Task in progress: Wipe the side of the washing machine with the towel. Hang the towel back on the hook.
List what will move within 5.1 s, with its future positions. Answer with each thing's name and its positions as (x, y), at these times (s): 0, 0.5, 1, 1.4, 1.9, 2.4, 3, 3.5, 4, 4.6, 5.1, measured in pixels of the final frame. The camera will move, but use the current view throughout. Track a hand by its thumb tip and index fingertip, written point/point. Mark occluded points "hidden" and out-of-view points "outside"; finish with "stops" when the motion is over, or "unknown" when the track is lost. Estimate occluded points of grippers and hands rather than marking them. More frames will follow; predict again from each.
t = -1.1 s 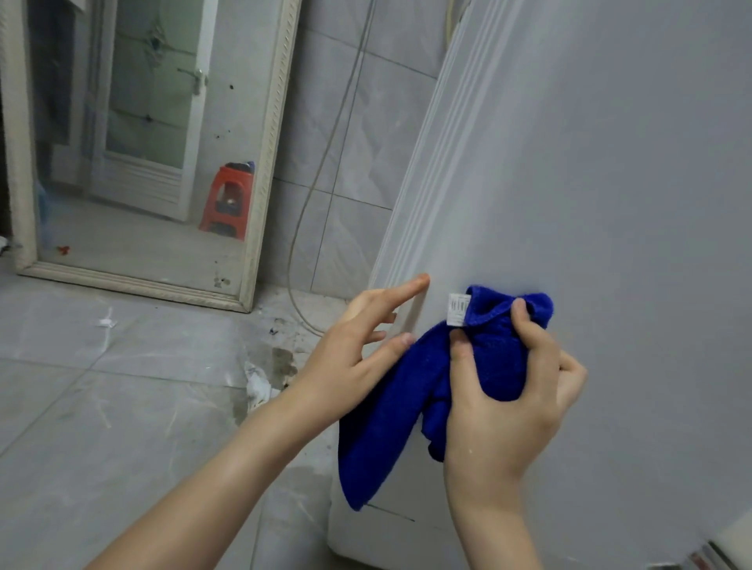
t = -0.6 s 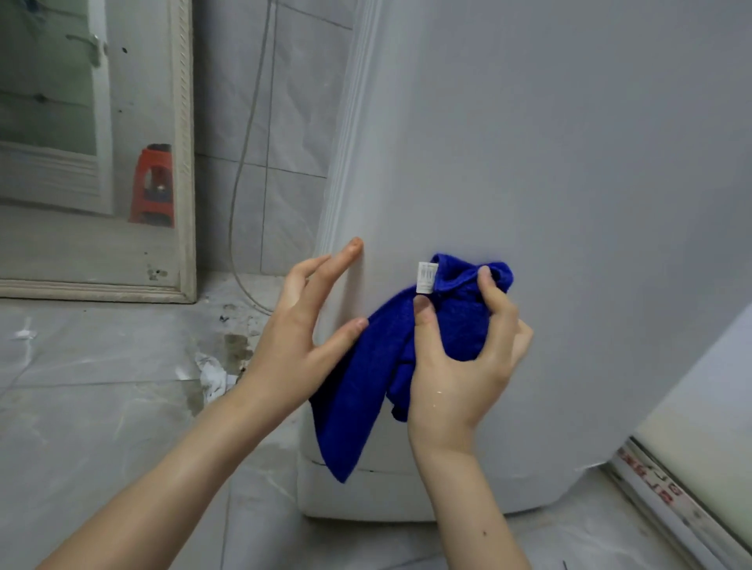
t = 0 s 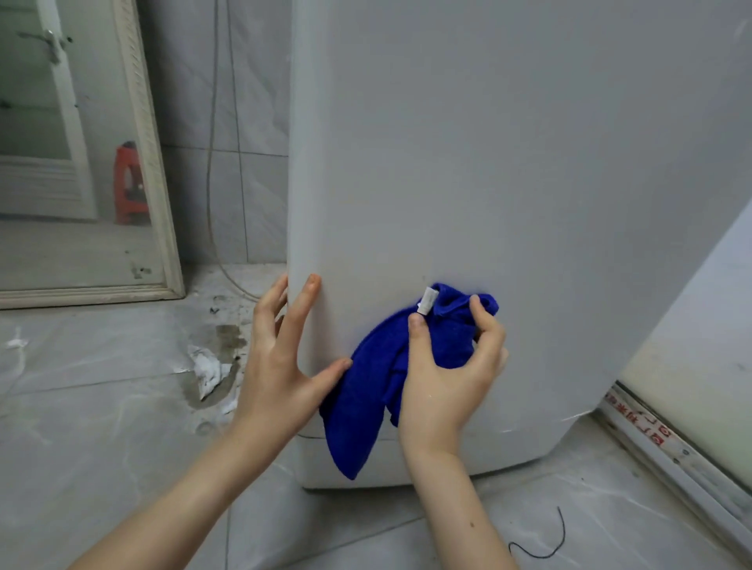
blue towel: (399, 358) (402, 339) (399, 422) (339, 279) (366, 437) (374, 484) hidden hidden hidden hidden hidden
left hand: (348, 363)/(317, 277) (349, 314)/(320, 238) (340, 320)/(313, 237) (296, 284)/(293, 217) (328, 359)/(292, 293) (266, 470)/(267, 433) unknown
right hand: (416, 317)/(468, 299) (415, 303)/(457, 278) (416, 387)/(456, 371) (349, 248)/(394, 205) (384, 406)/(426, 397) (382, 462)/(430, 418) unknown

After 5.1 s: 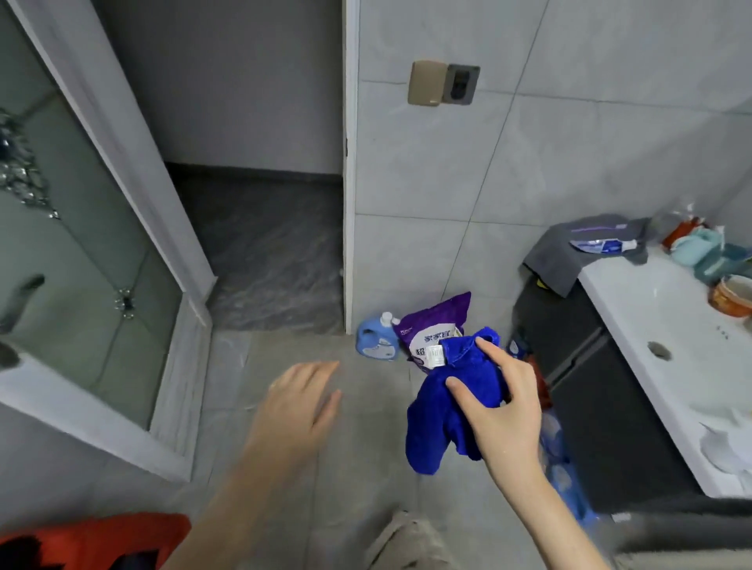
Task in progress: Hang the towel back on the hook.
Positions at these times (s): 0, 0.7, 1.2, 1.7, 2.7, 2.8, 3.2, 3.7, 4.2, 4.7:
blue towel: (452, 397) (440, 179) outside outside outside outside outside outside outside outside
left hand: (334, 391)/(333, 368) (386, 190)/(381, 187) outside outside outside outside outside outside outside outside
right hand: (449, 384)/(475, 340) (438, 173)/(452, 141) outside outside outside outside outside outside outside outside

